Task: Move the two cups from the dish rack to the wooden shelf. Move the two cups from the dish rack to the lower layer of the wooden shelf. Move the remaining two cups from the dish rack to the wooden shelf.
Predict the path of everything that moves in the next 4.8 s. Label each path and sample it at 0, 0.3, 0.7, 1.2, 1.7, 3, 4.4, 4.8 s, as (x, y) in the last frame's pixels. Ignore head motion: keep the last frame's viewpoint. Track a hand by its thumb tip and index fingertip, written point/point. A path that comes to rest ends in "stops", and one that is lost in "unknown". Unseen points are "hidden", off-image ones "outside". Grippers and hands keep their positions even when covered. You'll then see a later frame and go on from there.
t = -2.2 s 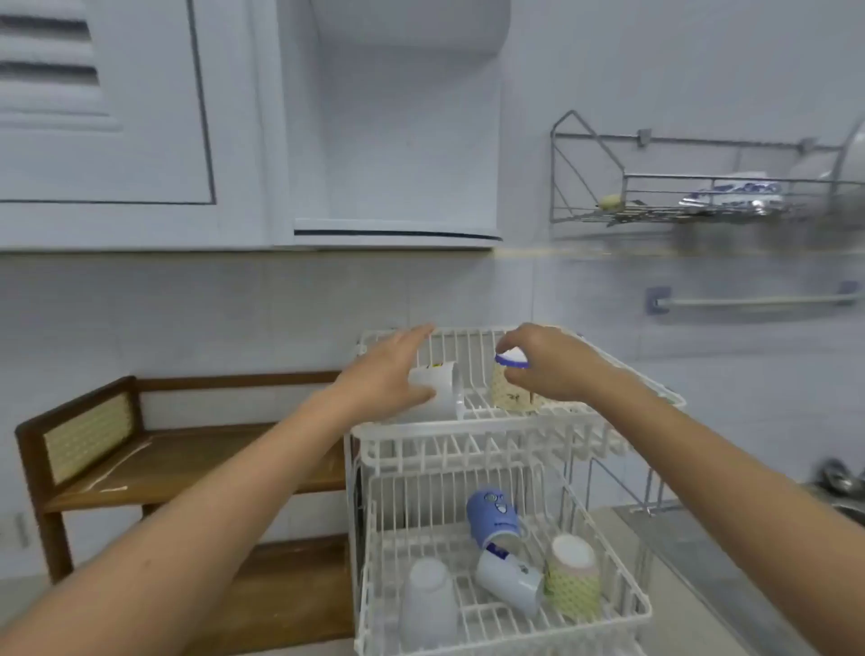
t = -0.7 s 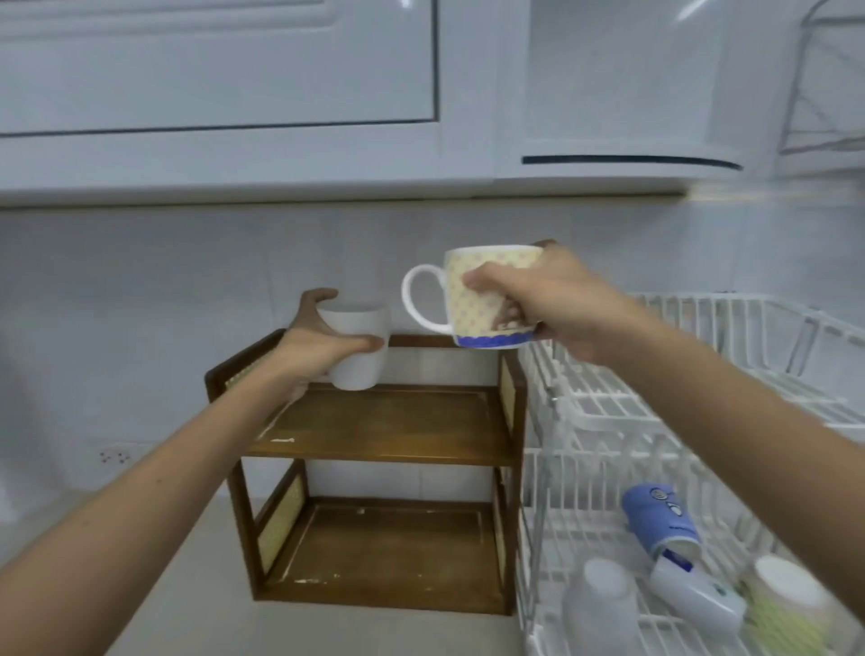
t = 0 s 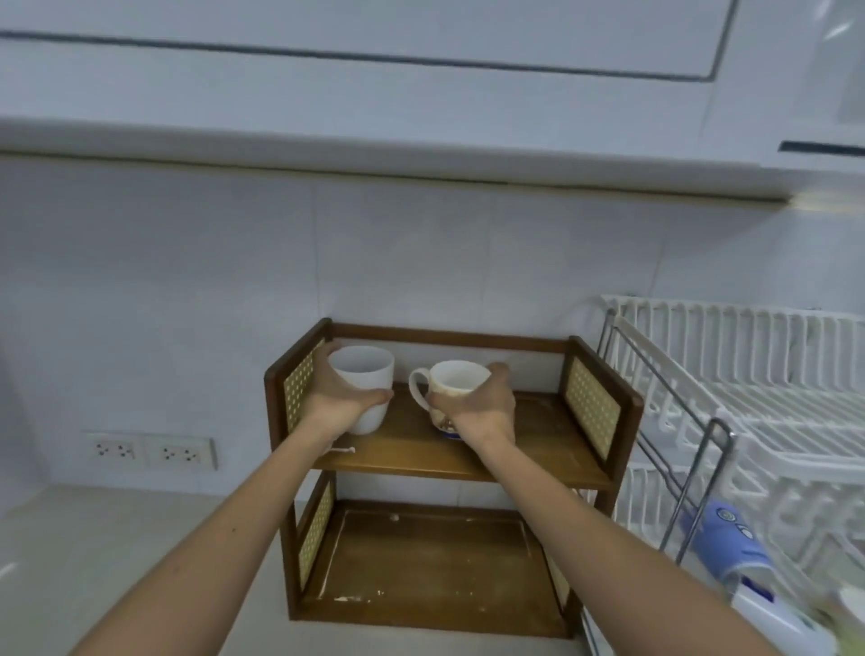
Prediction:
short white Jotun mug: (708, 639) (708, 639) (708, 639) (708, 639) (658, 600) (379, 563) (358, 537) (358, 537)
small narrow white mug with logo: (781, 621) (781, 621) (781, 621) (781, 621) (751, 608) (487, 614) (432, 539) (432, 539)
left hand: (391, 390)/(341, 341) (389, 390)/(339, 340) (392, 420)/(347, 381) outside (667, 636)/(712, 623) (410, 591)/(357, 536) outside outside
right hand: (424, 387)/(481, 370) (418, 387)/(476, 366) (460, 441)/(506, 396) outside/(782, 644) (768, 655)/(766, 587) (464, 634)/(487, 581) outside outside/(847, 649)

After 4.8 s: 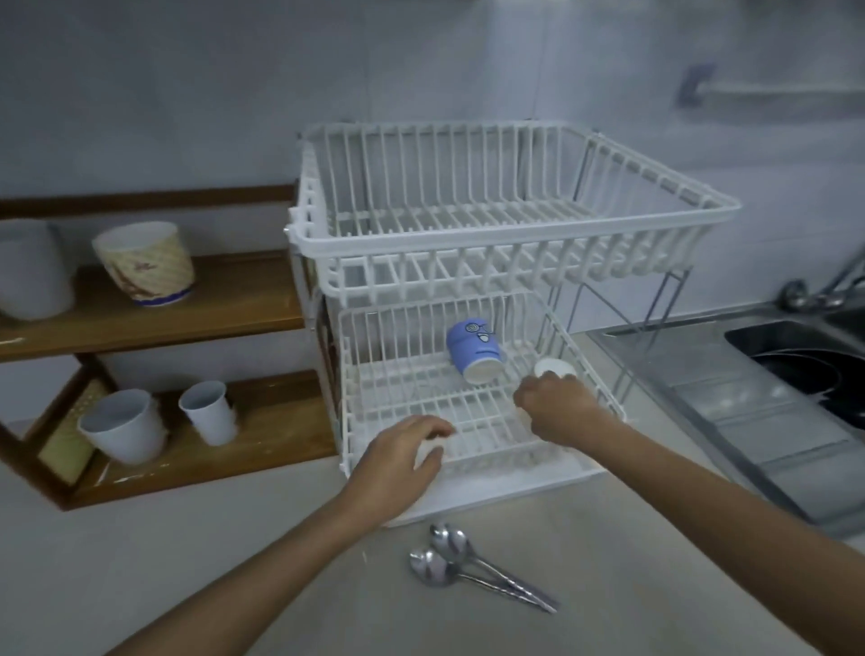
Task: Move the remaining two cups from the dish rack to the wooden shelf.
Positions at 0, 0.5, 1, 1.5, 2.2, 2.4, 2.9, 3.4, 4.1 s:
blue cartoon face mug: (474, 349) (476, 348) (470, 346) (461, 382) (173, 520) (144, 482) (201, 439) (247, 412) (287, 395)
green patterned anchor mug: (554, 379) (562, 377) (559, 378) (528, 367) (271, 465) (145, 378) (220, 247) (190, 255) (190, 255)
left hand: (438, 449)/(452, 432) (468, 357)/(448, 343) (495, 349)/(449, 338) (470, 378)/(473, 377) (178, 523)/(177, 501) (163, 482)/(141, 460) (213, 446)/(177, 405) (261, 421)/(224, 382) (307, 415)/(264, 382)
right hand: (535, 417)/(523, 402) (554, 388)/(529, 367) (587, 403)/(548, 375) (528, 397)/(532, 339) (254, 533)/(287, 420) (104, 419)/(197, 326) (179, 243)/(272, 220) (214, 352)/(246, 305) (257, 557)/(290, 491)

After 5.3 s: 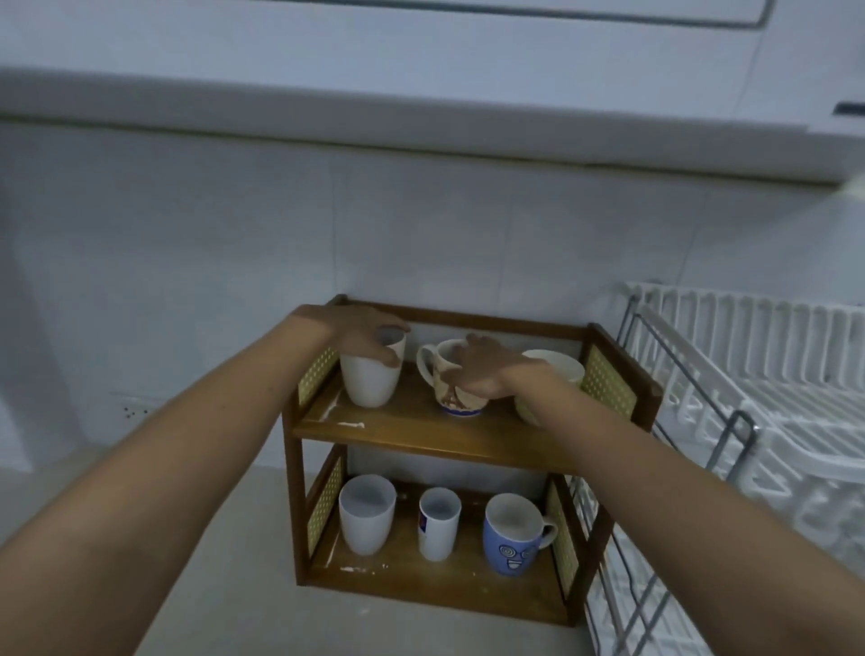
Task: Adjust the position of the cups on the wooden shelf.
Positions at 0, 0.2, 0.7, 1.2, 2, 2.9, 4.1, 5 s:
left hand: (406, 361)/(405, 326) (421, 347)/(379, 329) (393, 365)/(391, 320) (412, 343)/(363, 325) (494, 382)/(479, 341) (404, 520)/(423, 508) (373, 524)/(377, 481) (453, 521)/(446, 481)
right hand: (441, 372)/(456, 341) (445, 375)/(451, 340) (460, 383)/(453, 344) (464, 385)/(453, 342) (538, 392)/(523, 356) (480, 519)/(485, 520) (429, 521)/(423, 489) (498, 540)/(500, 494)

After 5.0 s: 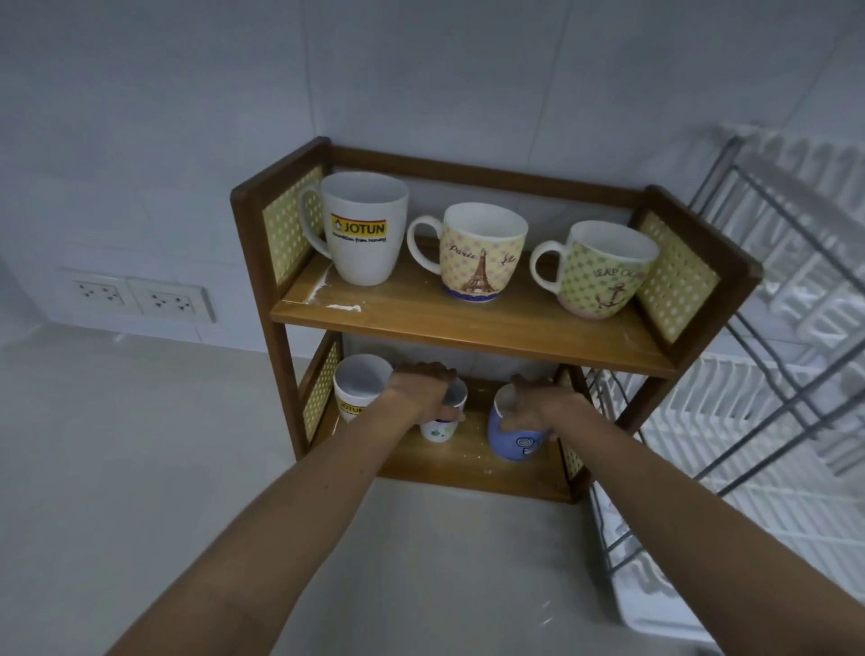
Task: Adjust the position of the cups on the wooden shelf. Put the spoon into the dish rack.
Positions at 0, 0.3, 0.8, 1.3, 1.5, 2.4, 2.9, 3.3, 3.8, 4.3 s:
metal spoon: hidden hidden hidden hidden hidden outside outside (705, 482) (655, 483) (694, 498)
metal spoon: hidden hidden hidden hidden outside outside outside (784, 497) (719, 491) (728, 500)
left hand: (460, 410)/(451, 369) (446, 414)/(452, 373) (446, 413)/(455, 373) (464, 464)/(471, 409) (531, 579)/(542, 537) outside outside (703, 488)/(713, 490) (661, 489)/(649, 482) (690, 484)/(677, 483)
right hand: (506, 429)/(509, 382) (504, 428)/(492, 392) (532, 426)/(489, 401) (516, 481)/(509, 427) (621, 623)/(606, 603) outside outside (767, 499)/(759, 489) (716, 501)/(713, 494) (751, 503)/(736, 492)

